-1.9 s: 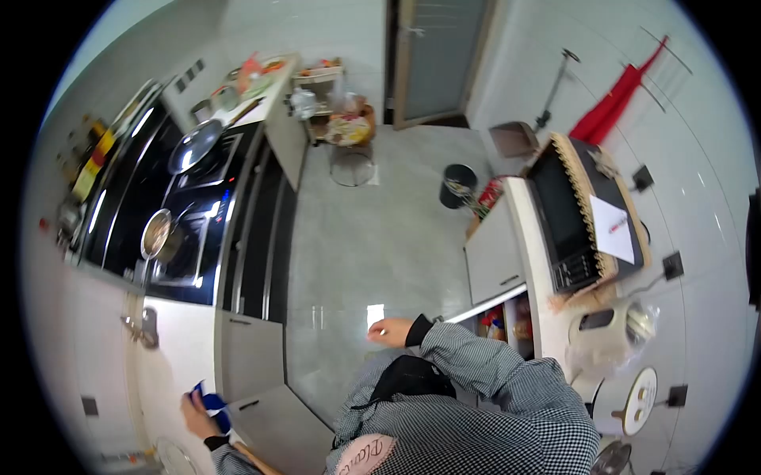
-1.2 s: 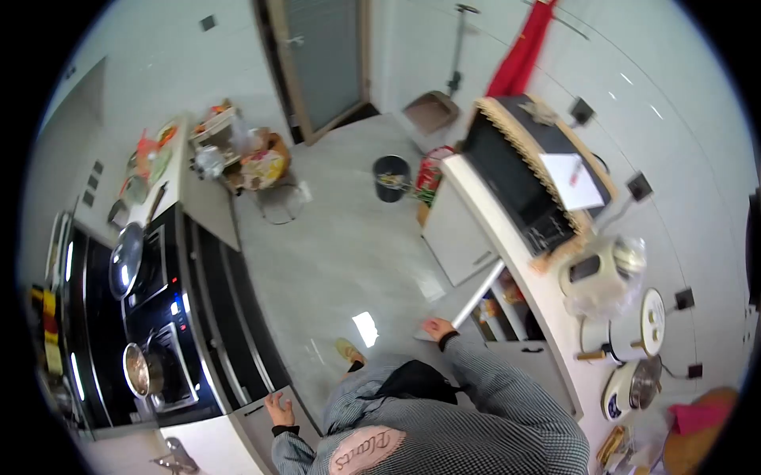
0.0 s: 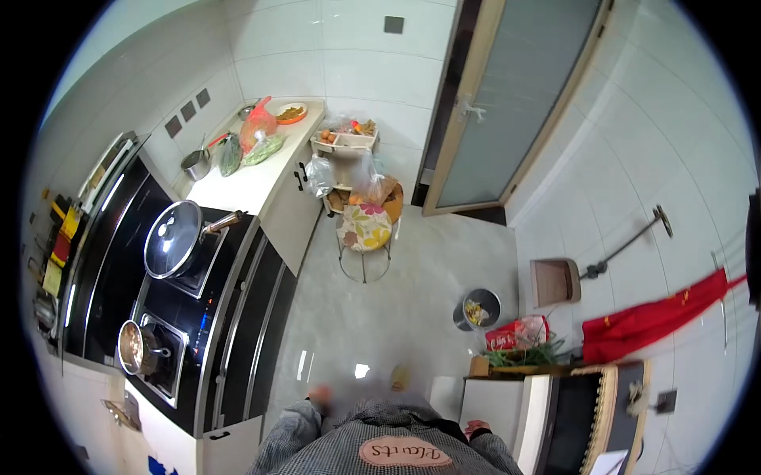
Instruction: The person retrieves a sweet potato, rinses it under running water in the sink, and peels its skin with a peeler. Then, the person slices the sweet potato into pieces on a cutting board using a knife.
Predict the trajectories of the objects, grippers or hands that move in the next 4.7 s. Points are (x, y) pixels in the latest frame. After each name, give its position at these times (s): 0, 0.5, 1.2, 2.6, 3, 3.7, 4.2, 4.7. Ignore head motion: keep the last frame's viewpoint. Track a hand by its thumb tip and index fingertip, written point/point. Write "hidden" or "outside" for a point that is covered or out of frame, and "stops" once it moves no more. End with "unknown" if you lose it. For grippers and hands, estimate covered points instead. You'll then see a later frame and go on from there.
sweet potato: hidden hidden hidden hidden hidden hidden (308, 185) (284, 289)
left hand: (325, 389)/(327, 388) (334, 384)/(334, 387) (350, 346)/(353, 347) (387, 263)/(389, 265) (381, 261)/(383, 262) (380, 262)/(382, 263) (399, 280)/(400, 281) (452, 357)/(452, 356)
right hand: (465, 428)/(466, 423) (446, 311)/(443, 311) (383, 198)/(380, 198) (333, 183)/(333, 181) (348, 174)/(350, 170) (347, 181)/(350, 180) (318, 178)/(317, 187) (299, 278)/(306, 295)

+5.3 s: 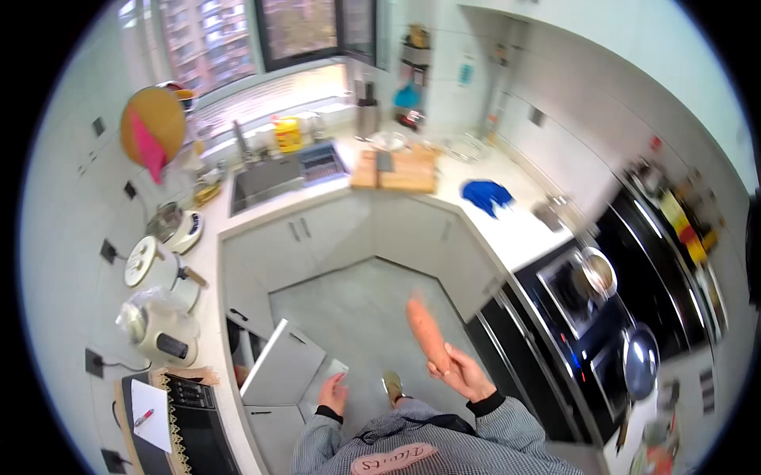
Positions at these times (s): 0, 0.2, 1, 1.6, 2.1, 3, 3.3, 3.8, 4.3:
sweet potato: (428, 335) (370, 297) (260, 196) (266, 170) (260, 173) (259, 185) (264, 183) stops
left hand: (346, 389)/(342, 375) (344, 325)/(341, 307) (267, 196)/(267, 201) (248, 165)/(248, 162) (255, 170)/(254, 163) (253, 178)/(258, 181) (259, 178)/(259, 181) (266, 175)/(267, 178) (267, 187)/(268, 189)
right hand: (451, 344)/(437, 355) (385, 292)/(387, 306) (277, 187)/(274, 198) (269, 166)/(268, 173) (261, 169)/(263, 175) (266, 176)/(264, 181) (267, 173)/(272, 183) (271, 185)/(265, 188) (269, 183)/(268, 190)

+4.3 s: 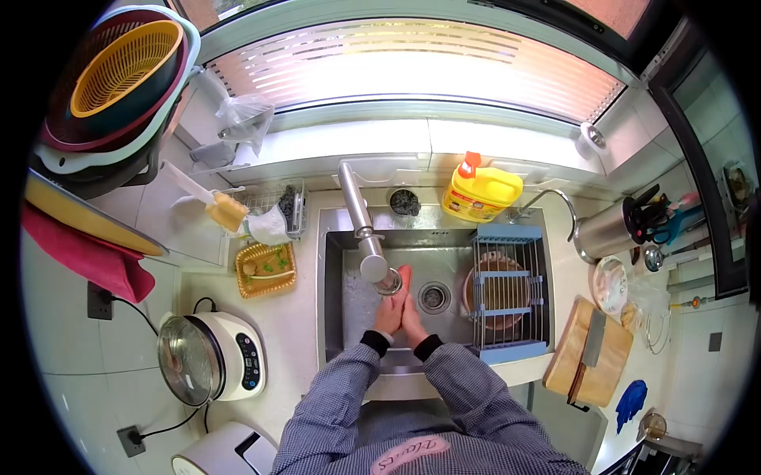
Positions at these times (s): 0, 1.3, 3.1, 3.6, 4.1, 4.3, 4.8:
sweet potato: (404, 292) (393, 243) (484, 311) (482, 315) (480, 319) (480, 320) (456, 302)
left hand: (401, 301)/(400, 296) (395, 255)/(389, 230) (489, 335)/(464, 315) unknown
right hand: (407, 294)/(398, 294) (439, 313)/(431, 304) (738, 277)/(743, 270) unknown

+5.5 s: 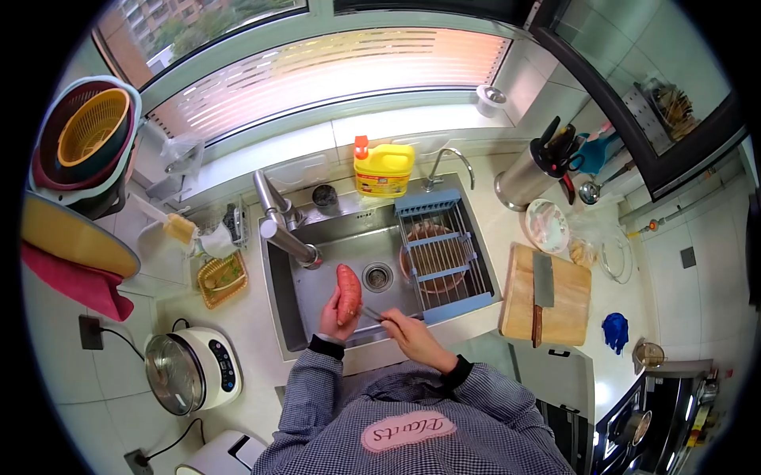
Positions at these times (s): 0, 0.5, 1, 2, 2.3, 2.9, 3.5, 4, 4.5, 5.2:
sweet potato: (347, 294) (333, 300) (316, 315) (328, 307) (322, 315) (323, 309) (330, 317) (318, 318) (335, 311) (332, 306)
metal peeler: (376, 316) (334, 320) (324, 298) (331, 326) (334, 302) (347, 304) (345, 292) (347, 293) (342, 307) (353, 289)
left hand: (335, 287)/(352, 285) (321, 294)/(340, 293) (302, 310)/(319, 304) (314, 301)/(334, 297) (308, 307)/(321, 295) (310, 301)/(325, 294) (313, 310)/(327, 298) (304, 312)/(323, 305) (321, 303)/(341, 299) (344, 321)/(326, 293)
right hand: (388, 325)/(384, 315) (347, 326)/(344, 315) (333, 302)/(330, 298) (345, 330)/(347, 325) (344, 306)/(349, 303) (356, 308)/(362, 306) (347, 296)/(352, 295) (356, 298)/(362, 298) (353, 311)/(357, 309) (364, 295)/(368, 296)

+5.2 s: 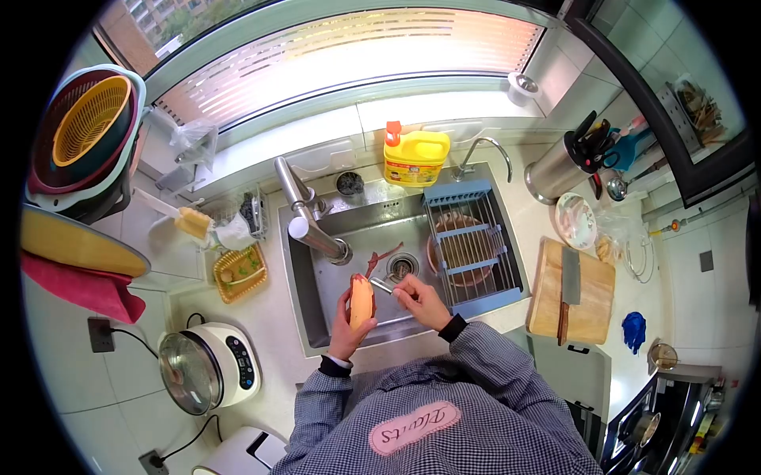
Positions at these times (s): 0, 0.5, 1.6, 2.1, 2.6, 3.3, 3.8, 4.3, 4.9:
metal peeler: (384, 286) (381, 281) (366, 325) (386, 278) (404, 282) (371, 317) (376, 286) (374, 301) (387, 285)
left hand: (375, 321)/(355, 290) (374, 334)/(364, 302) (337, 293)/(361, 291) (347, 299)/(371, 294) (372, 329)/(365, 294) (376, 324)/(362, 314) (363, 327)/(349, 315) (357, 325)/(345, 317) (358, 331)/(347, 321)
right hand: (397, 293)/(400, 293) (390, 285)/(395, 283) (380, 328)/(383, 323) (394, 285)/(400, 282) (397, 289)/(396, 293) (387, 323)/(382, 313) (381, 296)/(380, 291) (379, 308)/(382, 302) (394, 290)/(398, 289)

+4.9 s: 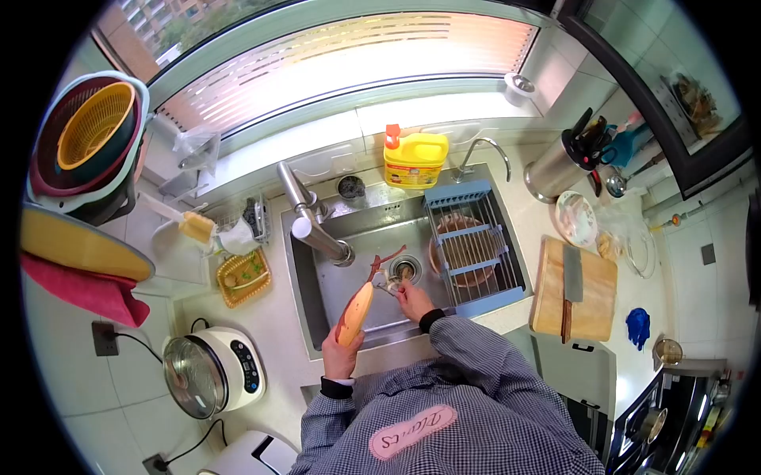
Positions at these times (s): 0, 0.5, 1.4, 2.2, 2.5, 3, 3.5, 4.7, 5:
sweet potato: (354, 313) (358, 307) (370, 297) (361, 311) (367, 303) (366, 317) (357, 313) stops
metal peeler: (390, 286) (383, 286) (382, 325) (395, 292) (379, 324) (374, 299) (385, 297) (376, 316) (368, 326)
left hand: (362, 331)/(351, 322) (366, 328)/(350, 311) (354, 296)/(376, 296) (348, 306)/(370, 301) (351, 296)/(373, 295) (352, 308)/(373, 304) (341, 305)/(361, 302) (344, 306)/(367, 301) (344, 306)/(367, 301)
right hand: (397, 292)/(401, 290) (386, 287)/(383, 290) (402, 329)/(394, 319) (408, 301)/(409, 296) (396, 328)/(392, 319) (391, 302)/(388, 298) (399, 305)/(397, 299) (393, 322)/(388, 313) (389, 326)/(382, 318)

